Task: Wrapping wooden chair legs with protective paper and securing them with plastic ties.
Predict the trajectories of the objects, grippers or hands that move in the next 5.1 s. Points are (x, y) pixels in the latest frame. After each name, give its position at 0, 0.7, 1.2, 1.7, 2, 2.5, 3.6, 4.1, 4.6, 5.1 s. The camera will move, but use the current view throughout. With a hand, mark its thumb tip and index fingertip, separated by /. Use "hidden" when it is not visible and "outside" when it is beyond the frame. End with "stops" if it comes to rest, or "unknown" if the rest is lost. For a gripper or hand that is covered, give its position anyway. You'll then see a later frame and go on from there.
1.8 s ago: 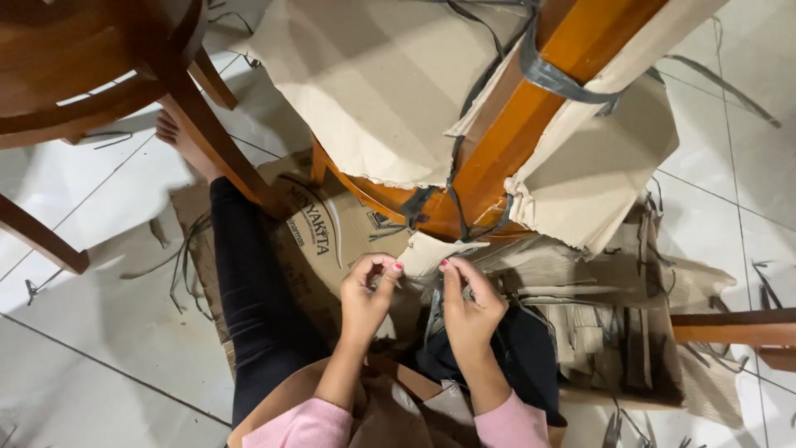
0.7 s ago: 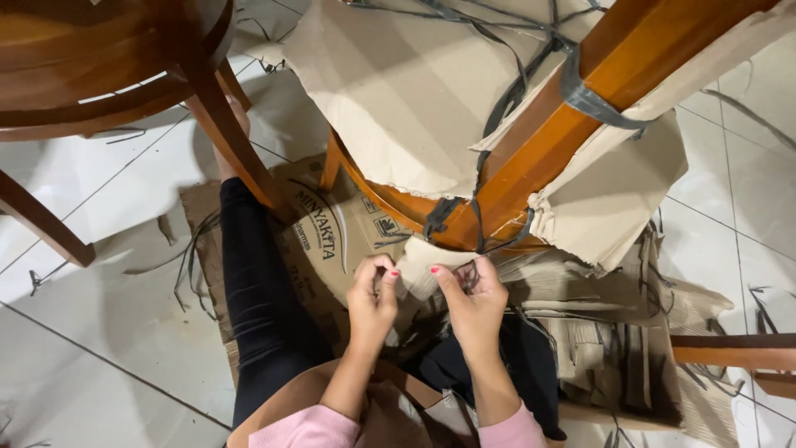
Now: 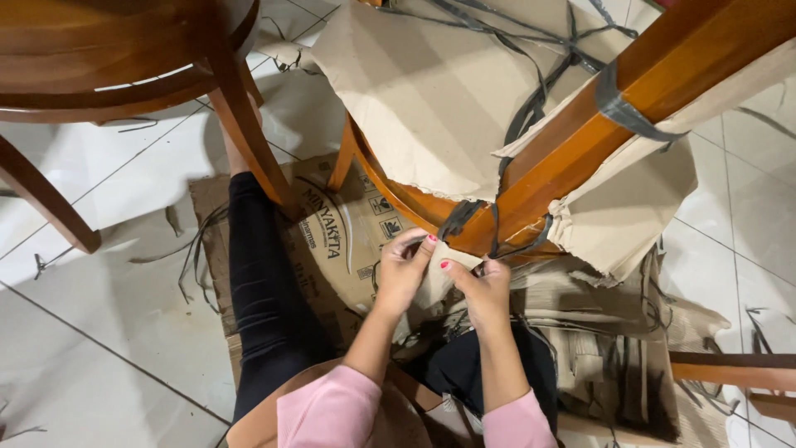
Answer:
beige paper leg wrap: (438, 274) (447, 250) (447, 258) (447, 265) (449, 245) stops
dark grey plastic tie: (420, 243) (424, 292) (398, 254) (408, 250) (438, 266) (465, 270) (473, 283) (453, 256) (445, 263) (439, 265)
left hand: (435, 240)/(437, 238) (456, 272)/(456, 267) (417, 235)/(419, 232) (427, 236)/(431, 235) (438, 267)/(442, 265) (464, 265)/(463, 260) (456, 282)/(464, 273) (457, 252)/(452, 241) (445, 281)/(446, 274) (436, 271)/(440, 275)
right hand: (439, 263)/(460, 250) (455, 258)/(469, 255) (449, 263)/(472, 251) (433, 260)/(464, 274) (447, 260)/(469, 253) (471, 266)/(479, 261) (463, 289)/(473, 272) (469, 271)/(454, 266) (457, 270)/(448, 280) (448, 283)/(451, 291)

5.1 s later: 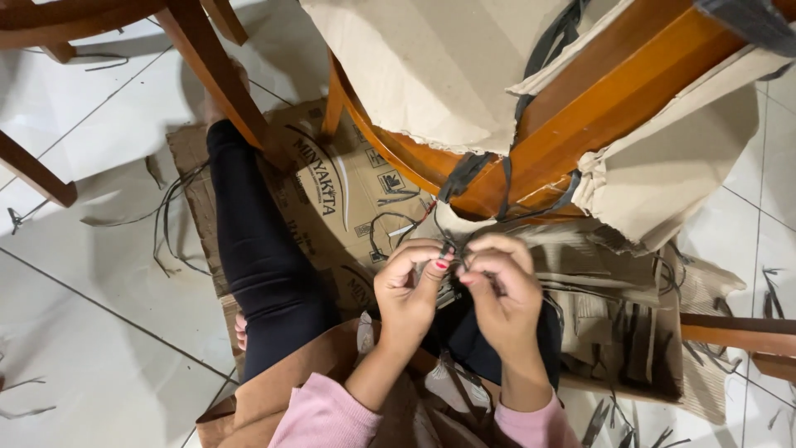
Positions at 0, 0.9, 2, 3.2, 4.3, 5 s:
dark grey plastic tie: (450, 246) (450, 228) (478, 246) (457, 233) (465, 243) (449, 234)
left hand: (447, 254)/(451, 259) (427, 232)/(422, 213) (475, 241)/(475, 245) (438, 251)/(451, 240) (462, 240)/(454, 238) (428, 342)/(421, 324)
right hand: (461, 268)/(464, 276) (481, 224)/(478, 232) (487, 244)/(489, 244) (463, 245)/(467, 235) (471, 239)/(476, 241) (490, 273)/(487, 265)

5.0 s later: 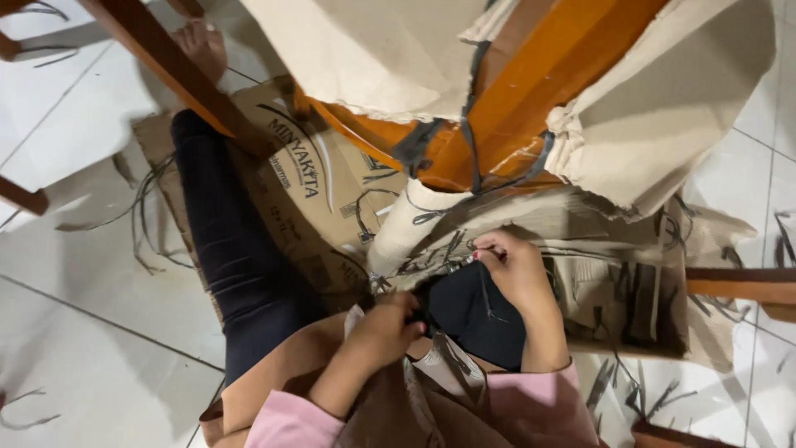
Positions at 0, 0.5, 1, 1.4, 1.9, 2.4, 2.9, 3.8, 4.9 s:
dark grey plastic tie: (480, 264) (439, 258) (445, 257) (381, 254) (395, 265) (382, 255) (382, 201) (420, 265) (388, 255)
left hand: (419, 329)/(412, 312) (427, 331)/(420, 314) (441, 278)/(447, 281) (380, 258)/(401, 260) (375, 256)/(392, 262) (376, 258)/(387, 250) (383, 189)/(395, 184) (411, 261)/(418, 258) (366, 244)/(361, 234)
right hand: (480, 253)/(476, 246) (447, 249)/(455, 248) (460, 251)/(459, 248) (417, 293)/(412, 277) (446, 276)/(436, 285) (528, 259)/(534, 255) (451, 217)/(443, 213) (417, 286)/(412, 283) (407, 267)/(404, 270)

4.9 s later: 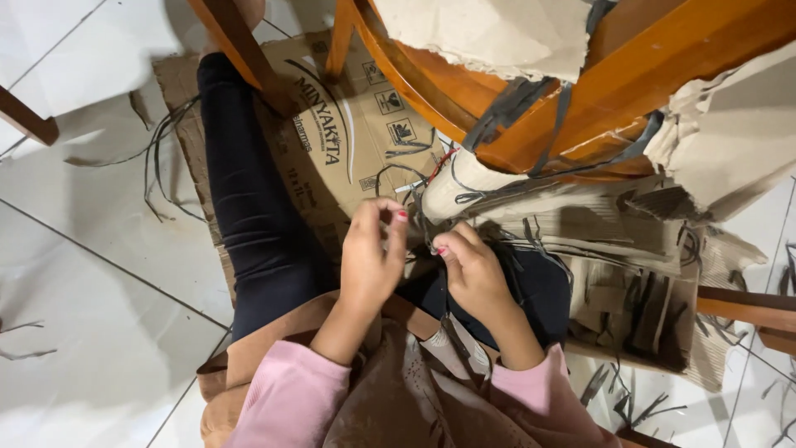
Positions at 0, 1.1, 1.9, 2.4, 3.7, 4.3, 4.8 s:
dark grey plastic tie: (423, 230) (412, 216) (441, 216) (441, 216) (443, 234) (449, 223) (448, 225)
left hand: (403, 217)/(398, 206) (364, 158)/(369, 152) (395, 170)/(385, 163) (420, 209)/(427, 215) (450, 222)/(444, 214) (445, 225)/(444, 216) (449, 227)/(437, 218)
right hand: (440, 244)/(436, 247) (414, 244)/(419, 252) (472, 220)/(470, 225) (459, 215)/(463, 215) (448, 250)/(444, 244) (461, 230)/(461, 230) (454, 236)/(455, 233)

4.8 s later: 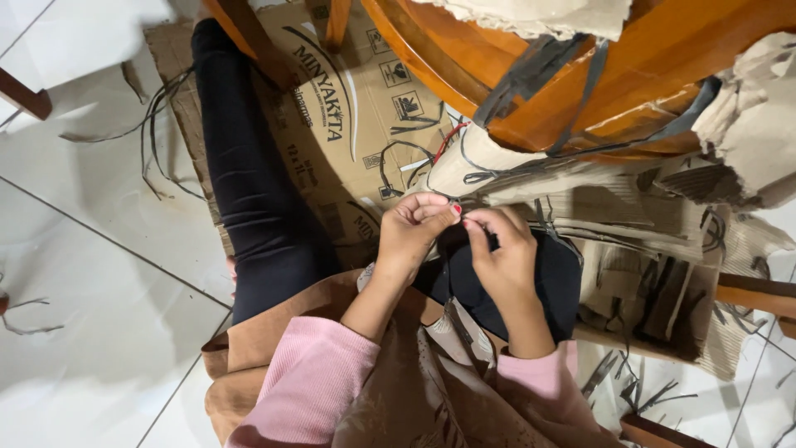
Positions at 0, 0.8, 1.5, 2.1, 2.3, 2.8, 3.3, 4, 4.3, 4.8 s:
left hand: (459, 210)/(446, 200) (448, 218)/(432, 193) (448, 209)/(444, 198) (454, 207)/(448, 198) (451, 207)/(448, 197) (449, 209)/(449, 200) (448, 206)/(447, 200) (448, 204)/(449, 195) (446, 203)/(450, 196) (438, 204)/(442, 198)
right hand: (464, 220)/(466, 216) (453, 206)/(465, 195) (457, 210)/(466, 198) (454, 209)/(454, 198) (458, 206)/(461, 197) (457, 203)/(457, 196) (458, 204)/(459, 196) (456, 205)/(462, 194) (455, 203)/(462, 197) (467, 208)/(463, 219)

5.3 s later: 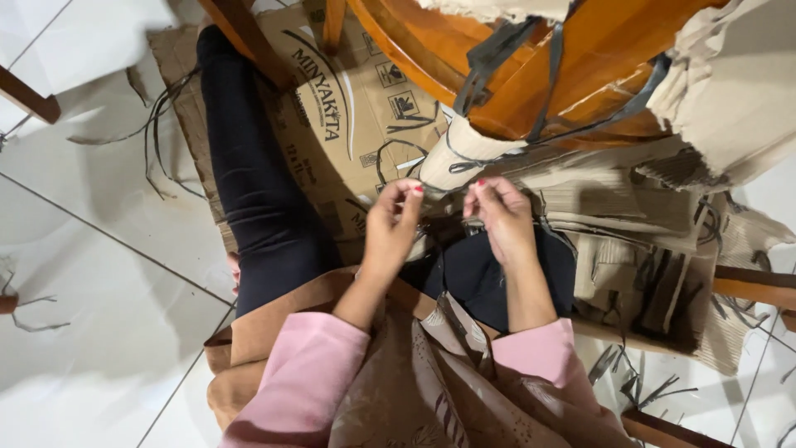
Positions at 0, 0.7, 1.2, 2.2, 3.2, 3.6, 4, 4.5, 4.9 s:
dark grey plastic tie: (443, 190) (441, 174) stops
dark grey plastic tie: hidden hidden hidden (408, 217) (422, 148) (413, 150) (400, 186) (421, 204) (420, 213)
left hand: (420, 193)/(425, 186) (431, 203)/(422, 167) (435, 184)/(427, 152) (377, 226)/(383, 211) (430, 144)/(433, 151) (406, 145)/(413, 145) (385, 180)/(390, 180) (412, 212)/(411, 213) (421, 212)/(419, 208)
right hand: (479, 183)/(474, 185) (399, 213)/(420, 189) (406, 192)/(419, 173) (460, 235)/(457, 236) (462, 143)/(472, 139) (451, 166)/(452, 162) (446, 189)/(445, 183) (433, 217)/(430, 214) (412, 235)/(412, 233)

